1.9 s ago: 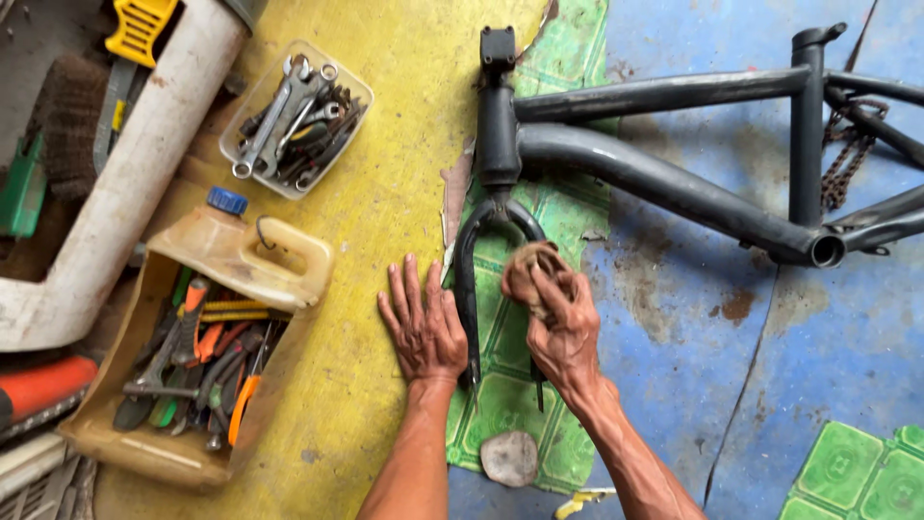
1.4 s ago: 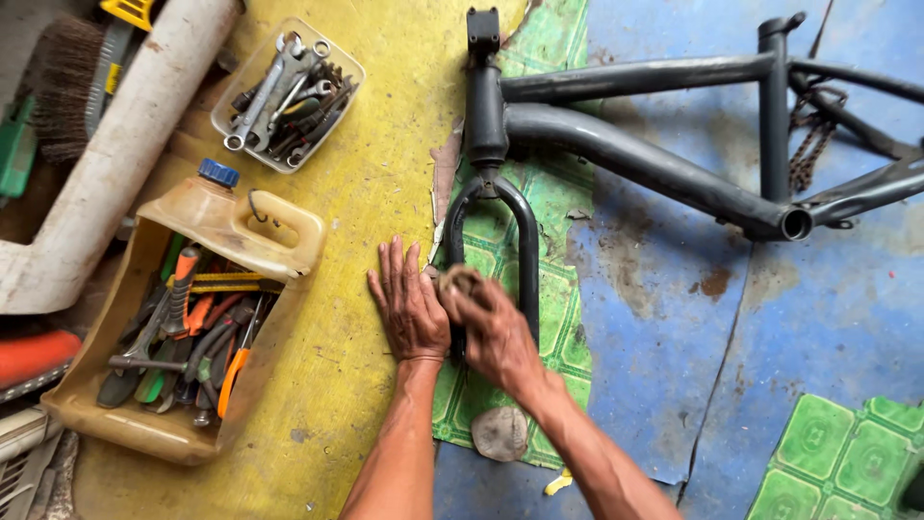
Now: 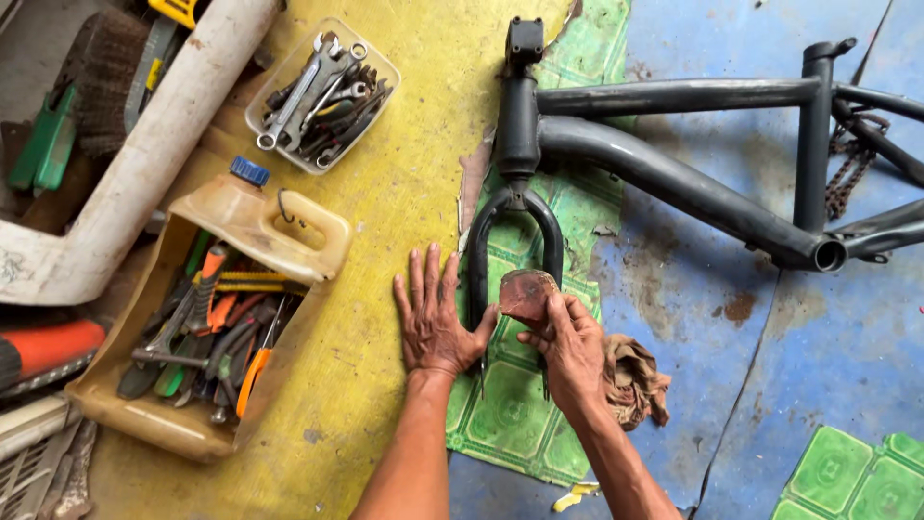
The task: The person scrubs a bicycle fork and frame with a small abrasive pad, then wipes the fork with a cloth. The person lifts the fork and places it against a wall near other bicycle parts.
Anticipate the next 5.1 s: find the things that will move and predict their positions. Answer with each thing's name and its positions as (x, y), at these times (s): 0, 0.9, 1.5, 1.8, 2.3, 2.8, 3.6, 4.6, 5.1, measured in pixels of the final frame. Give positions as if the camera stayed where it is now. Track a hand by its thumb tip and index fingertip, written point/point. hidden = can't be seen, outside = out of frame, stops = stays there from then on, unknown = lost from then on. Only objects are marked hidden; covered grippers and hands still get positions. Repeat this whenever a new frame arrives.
small round abrasive pad: (525, 295) (471, 267) (467, 279) (472, 265) (471, 266) (473, 244) (468, 265) (468, 248) (471, 278)
left hand: (495, 306)/(448, 252) (485, 310)/(450, 257) (484, 308)/(447, 259) (482, 311)/(449, 262) (479, 313)/(447, 264) (475, 314)/(446, 264) (476, 306)/(446, 263) (464, 311)/(444, 263) (475, 308)/(448, 259)
right hand: (557, 299)/(541, 302) (487, 299)/(479, 267) (487, 309)/(474, 270) (489, 305)/(478, 270) (488, 298)/(478, 262) (485, 292)/(477, 256) (485, 298)/(473, 261) (484, 301)/(477, 265) (483, 309)/(475, 270)

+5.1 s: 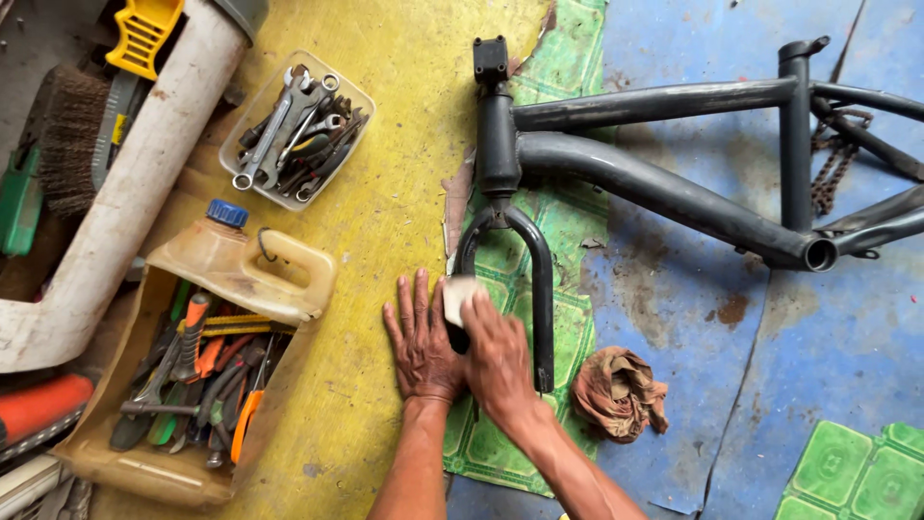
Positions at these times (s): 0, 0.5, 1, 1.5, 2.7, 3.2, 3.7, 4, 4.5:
small round abrasive pad: (462, 299) (460, 287) (552, 308) (535, 274) (493, 170) (489, 143) (489, 135) (489, 133) (491, 142)
left hand: (468, 325)/(438, 278) (464, 327)/(436, 279) (491, 322)/(438, 274) (490, 322)/(438, 275) (485, 327)/(441, 281) stops
right hand: (476, 328)/(466, 289) (474, 320)/(467, 284) (575, 341)/(562, 315) (540, 297)/(536, 268) (484, 182)/(477, 148) (484, 180)/(481, 144) (485, 178)/(484, 142) (487, 180)/(483, 140) (487, 186)/(489, 146)

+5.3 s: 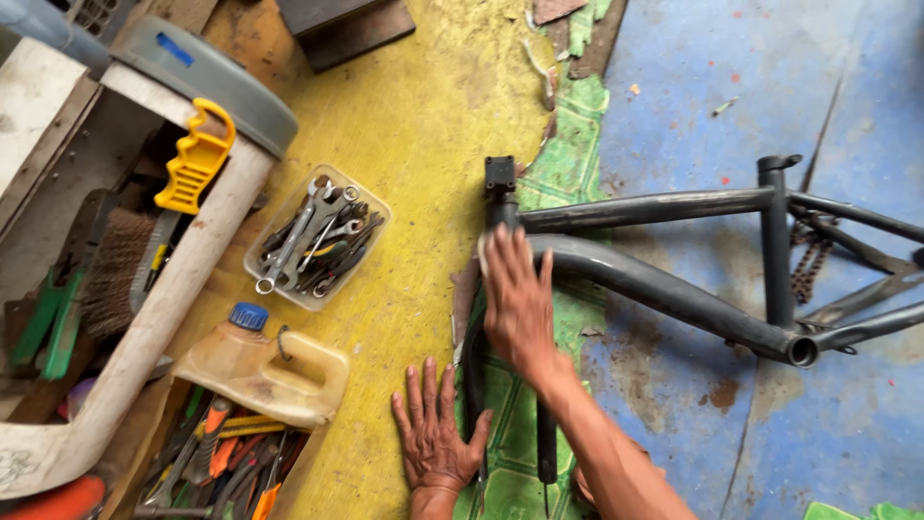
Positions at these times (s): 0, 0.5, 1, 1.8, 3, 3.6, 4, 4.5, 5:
black bicycle frame with fork: (638, 280) (638, 280) (638, 280) (638, 280) (638, 280) (638, 280) (638, 280) (650, 286) (673, 314)
small round abrasive pad: (491, 248) (494, 249) (494, 226) (565, 257) (442, 303) (442, 301) (414, 296) stops
brown cloth rag: (582, 484) (582, 484) (582, 484) (582, 484) (558, 250) (540, 345) (543, 367) (564, 407) outside
left hand: (487, 411)/(444, 365) (487, 410)/(445, 364) (483, 350)/(469, 310) (484, 342)/(469, 306) (489, 338)/(471, 300) (487, 340)/(470, 304) (491, 334)/(441, 295) (490, 344)/(444, 325) (519, 426)/(488, 427)
right hand: (491, 268)/(491, 228) (493, 277)/(490, 240) (491, 255)/(488, 219) (564, 274)/(554, 250) (500, 271)/(490, 232) (528, 367)/(516, 332) (526, 359)/(513, 325) (520, 353)/(508, 317) (526, 412)/(532, 338)

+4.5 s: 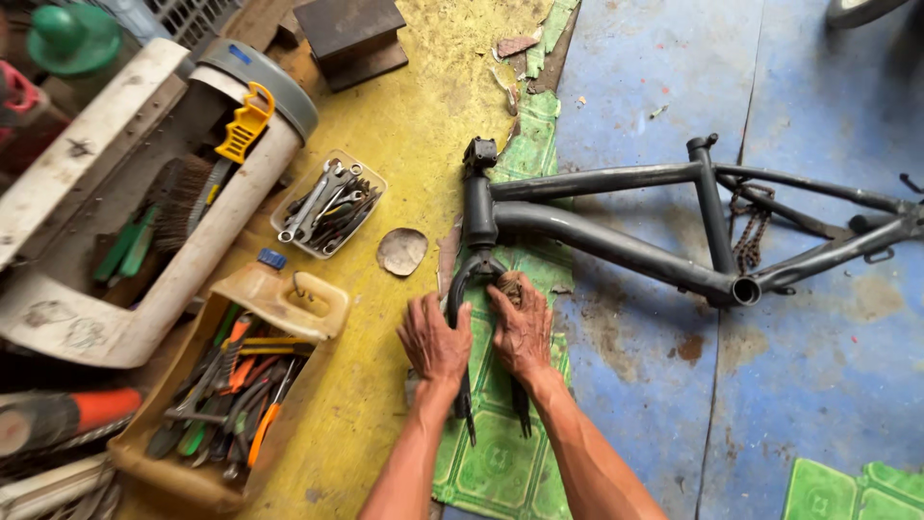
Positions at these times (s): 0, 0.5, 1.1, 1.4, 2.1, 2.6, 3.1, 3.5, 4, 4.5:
black bicycle frame with fork: (603, 243) (619, 256) (658, 316) (755, 305) hidden hidden hidden hidden hidden hidden
brown cloth rag: (511, 287) (549, 370) outside outside hidden hidden hidden hidden hidden hidden
left hand: (470, 296)/(431, 283) (495, 361)/(469, 366) (556, 483)/(529, 492) outside unknown
right hand: (500, 314)/(487, 279) (504, 356)/(503, 284) (536, 403)/(558, 418) (654, 461)/(668, 479) unknown

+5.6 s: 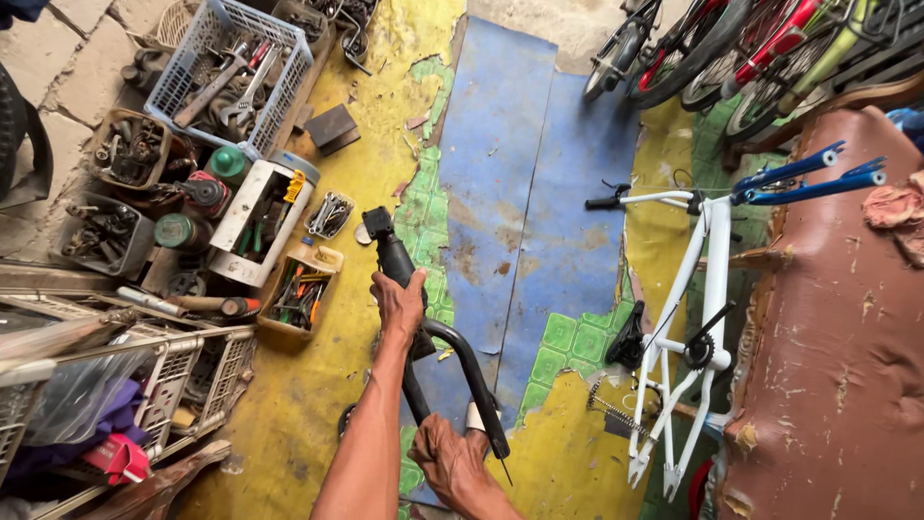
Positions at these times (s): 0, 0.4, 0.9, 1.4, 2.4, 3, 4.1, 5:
black bicycle frame with fork: (414, 332) (418, 323) (420, 324) (407, 319) (398, 394) (400, 381) (402, 376) (384, 428)
brown cloth rag: (423, 445) (434, 342) (431, 397) (451, 375) (444, 383) (443, 406) (431, 349) hidden
left hand: (433, 248)/(378, 256) (450, 259)/(391, 251) (449, 285)/(399, 272) (434, 322)/(396, 297) (406, 461)/(413, 411) (455, 436)/(471, 395) (442, 408)/(422, 366) (379, 467)/(387, 415)
right hand: (408, 444)/(421, 415) (438, 330)/(430, 301) (409, 334)/(418, 351) (455, 319)/(428, 324) (423, 342)/(421, 346) (411, 425)/(420, 430) (404, 315)/(390, 308) (421, 401)/(401, 365)

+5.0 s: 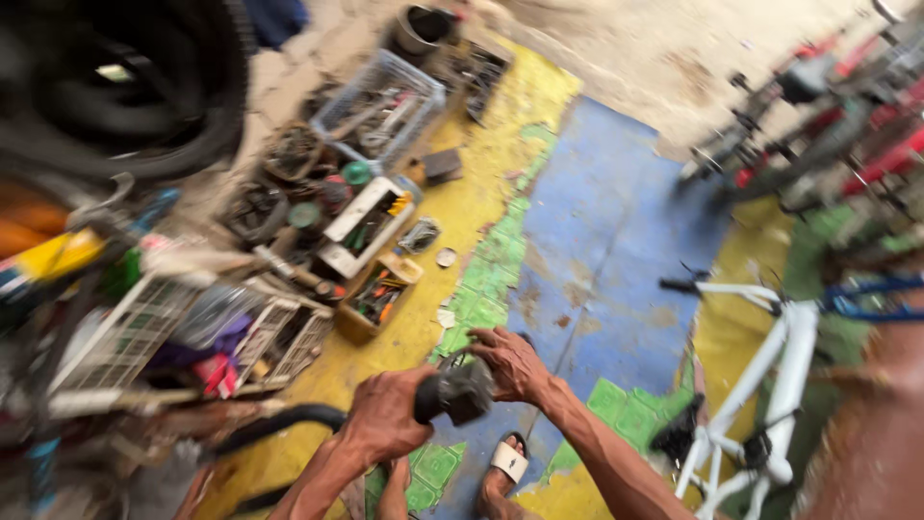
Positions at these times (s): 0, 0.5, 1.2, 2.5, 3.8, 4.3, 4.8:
black bicycle frame with fork: (433, 393) (412, 453) outside hidden hidden hidden outside
left hand: (422, 420)/(438, 382) outside/(359, 496) outside unknown
right hand: (468, 384)/(459, 348) (448, 423)/(447, 397) outside outside unknown

